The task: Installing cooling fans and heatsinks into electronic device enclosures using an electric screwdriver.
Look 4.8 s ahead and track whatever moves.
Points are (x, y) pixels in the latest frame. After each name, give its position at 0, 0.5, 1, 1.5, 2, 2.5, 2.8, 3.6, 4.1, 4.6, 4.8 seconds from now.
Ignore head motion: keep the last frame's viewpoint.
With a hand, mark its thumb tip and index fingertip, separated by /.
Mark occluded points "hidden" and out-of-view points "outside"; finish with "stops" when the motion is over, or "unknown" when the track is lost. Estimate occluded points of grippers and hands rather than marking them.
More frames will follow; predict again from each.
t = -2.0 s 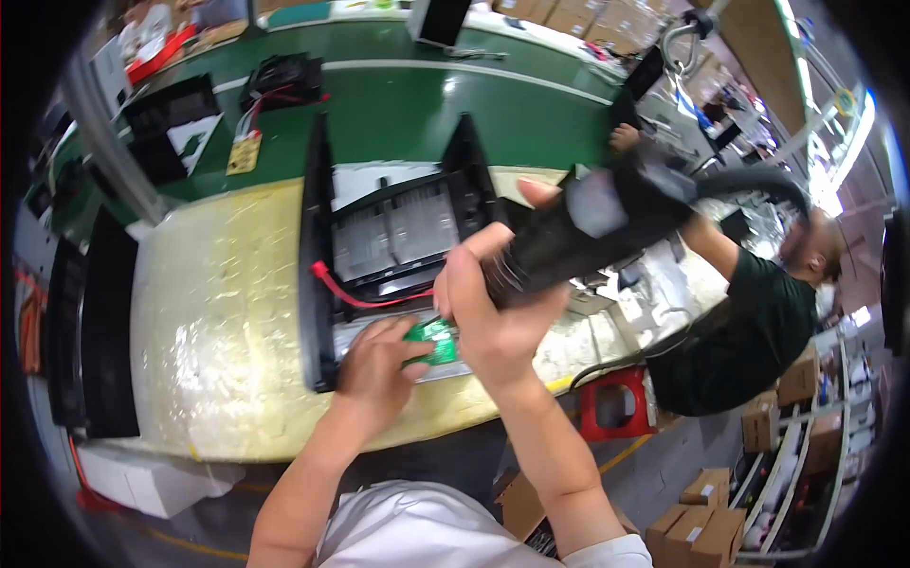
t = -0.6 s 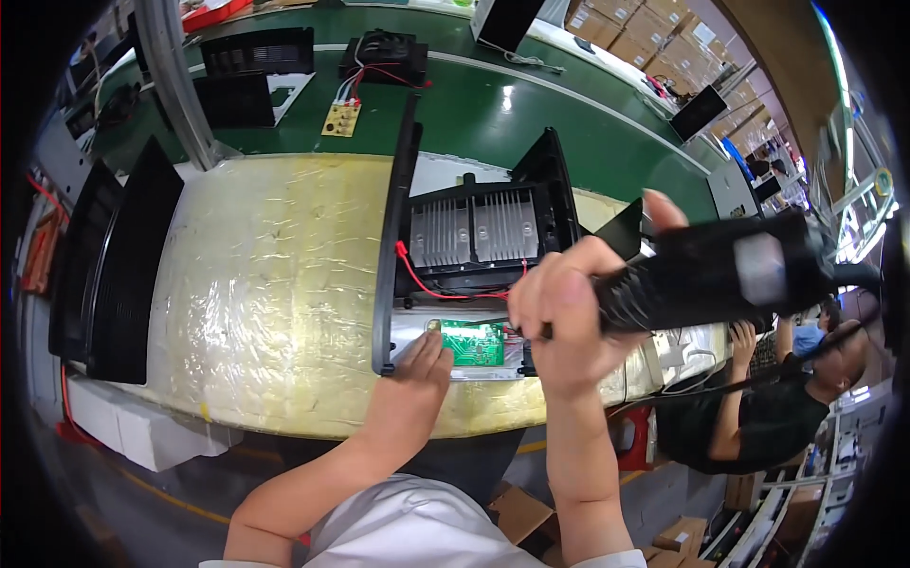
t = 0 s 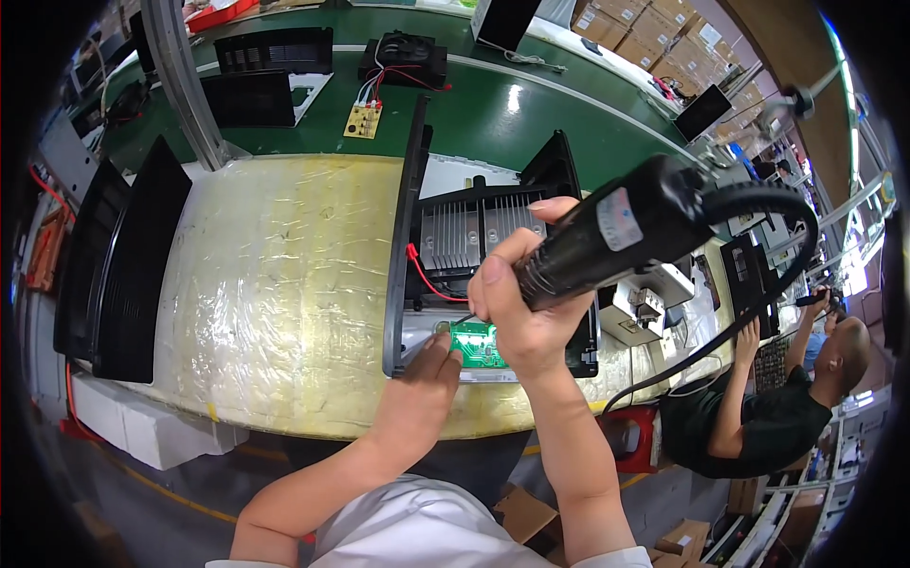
black electric screwdriver: (597, 241) (805, 366) (726, 269) (781, 381) (622, 302) (646, 323) (624, 308) (694, 297) stops
black and white enclosure: (483, 267) (483, 267) (483, 267) (483, 267) (483, 267) (483, 267) (483, 267) (483, 267) (477, 269) (469, 257) (469, 251)
heatsink and fan assembly with wires: (478, 234) (478, 234) (478, 234) (478, 234) (478, 234) (478, 234) (478, 234) (462, 229) (476, 246) (455, 256) (470, 252)
left hand: (443, 379)/(453, 358) (424, 382)/(433, 360) (419, 389)/(422, 360) (434, 385)/(436, 355) (441, 379)/(442, 352) (455, 391)/(460, 363) (451, 392)/(459, 365) (444, 288)/(475, 174) (453, 301)/(503, 189) (444, 308)/(489, 217) (452, 280)/(476, 192)
right hand: (487, 257)/(539, 205) (772, 323)/(757, 318) (687, 271)/(713, 219) (773, 366)/(767, 363) (524, 309)/(570, 247) (523, 329)/(579, 276) (508, 325)/(559, 274) (662, 353)/(692, 347) (549, 303)/(556, 253) (533, 284)/(531, 241) (536, 279)/(534, 244)

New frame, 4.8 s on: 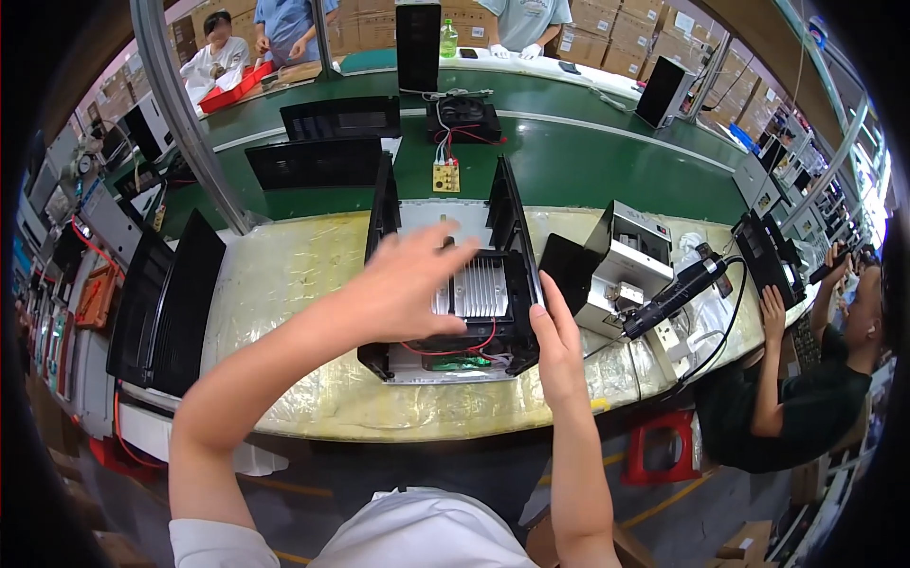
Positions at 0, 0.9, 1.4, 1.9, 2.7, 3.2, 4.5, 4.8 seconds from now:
black and white enclosure: (452, 287) (579, 146) (611, 172) (603, 137) stops
heatsink and fan assembly with wires: (459, 288) (588, 149) (627, 173) (633, 152) stops
black and white enclosure: (327, 142) (327, 142) (327, 142) (327, 142) (327, 142) (374, 176) (347, 293) (347, 293)
heatsink and fan assembly with wires: (462, 121) (462, 121) (482, 135) (476, 93) (568, 91) (460, 89) (92, 142) (250, 230)
green and yellow circuit board: (446, 176) (446, 176) (446, 176) (483, 201) (509, 322) (432, 359) (395, 302) (395, 352)
left hand: (445, 317)/(459, 228) (560, 173)/(547, 164) (494, 150)/(491, 95) (484, 98)/(468, 51) (489, 69)/(488, 44) (388, 204)/(388, 191) (399, 326)/(354, 299) (383, 386)/(380, 359)
right hand: (536, 312)/(541, 275) (646, 143)/(641, 127) (658, 145)/(650, 125) (612, 92)/(603, 76) (552, 185)/(664, 122) (528, 245)/(647, 120) (459, 233)/outside (420, 289)/(334, 148)

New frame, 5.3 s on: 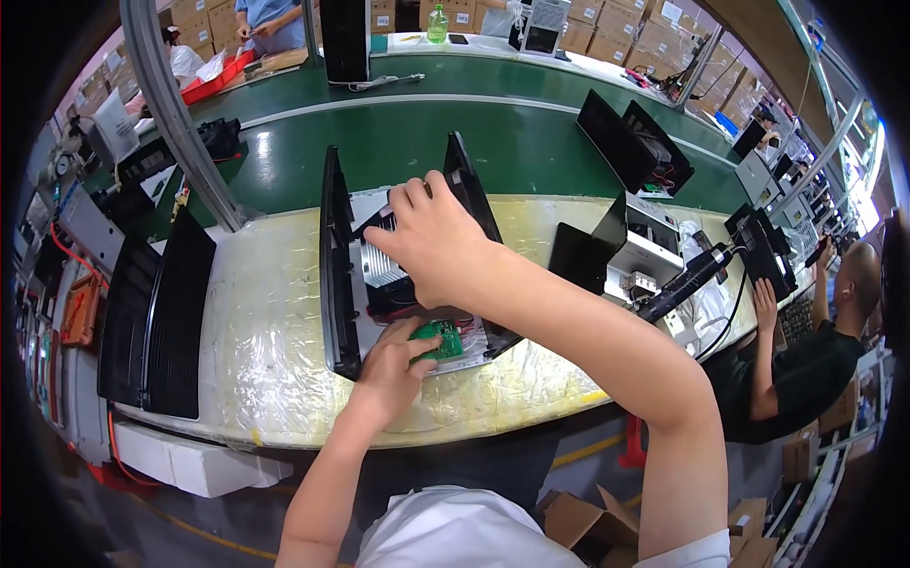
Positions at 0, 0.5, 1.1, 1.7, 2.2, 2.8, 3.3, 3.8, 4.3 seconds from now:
black electric screwdriver: (687, 283) (687, 283) (782, 347) (734, 243) (647, 302) (611, 279) (562, 259) (814, 296) (772, 264)
green and yellow circuit board: (437, 341) (454, 368) (393, 389) (407, 390) (463, 377) (480, 375) (462, 376) (435, 356) (432, 356)
left hand: (427, 366)/(434, 340) (445, 392)/(452, 366) (396, 414)/(401, 389) (401, 415)/(407, 389) (452, 400)/(458, 376) (463, 400)/(469, 376) (445, 403)/(452, 379) (424, 386)/(432, 362) (415, 414)/(409, 379)
right hand: (434, 268)/(384, 227) (728, 293)/(748, 282) (784, 348)/(780, 324) (700, 239)/(729, 192) (814, 358)/(783, 348) (491, 282)/(566, 207) (442, 290)/(482, 232) (769, 255)/(770, 239) (742, 250)/(774, 205)

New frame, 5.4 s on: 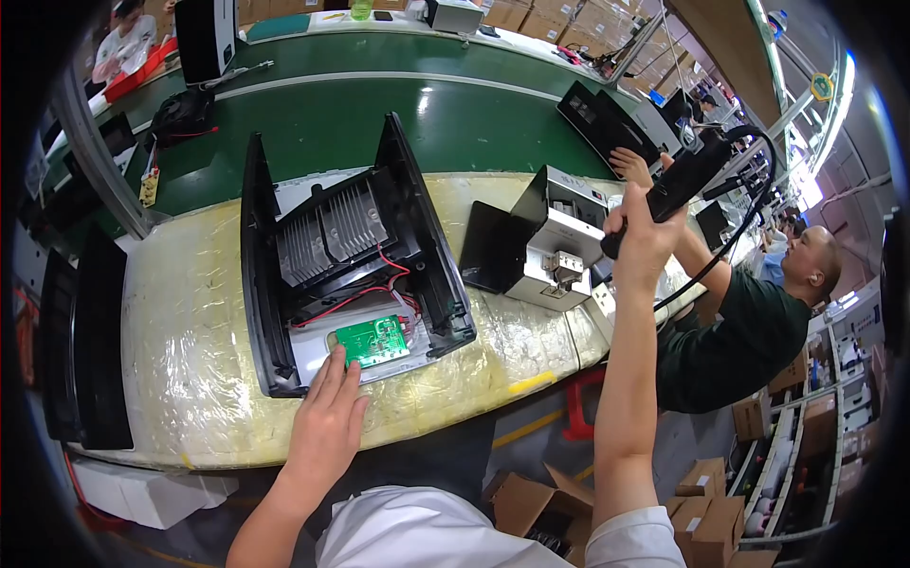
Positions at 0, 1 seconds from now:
black electric screwdriver: (675, 185) (482, 213)
green and yellow circuit board: (370, 342) (390, 334)
left hand: (362, 405)/(353, 369) (392, 398)/(375, 360)
right hand: (631, 186)/(664, 163) (365, 252)/(412, 174)

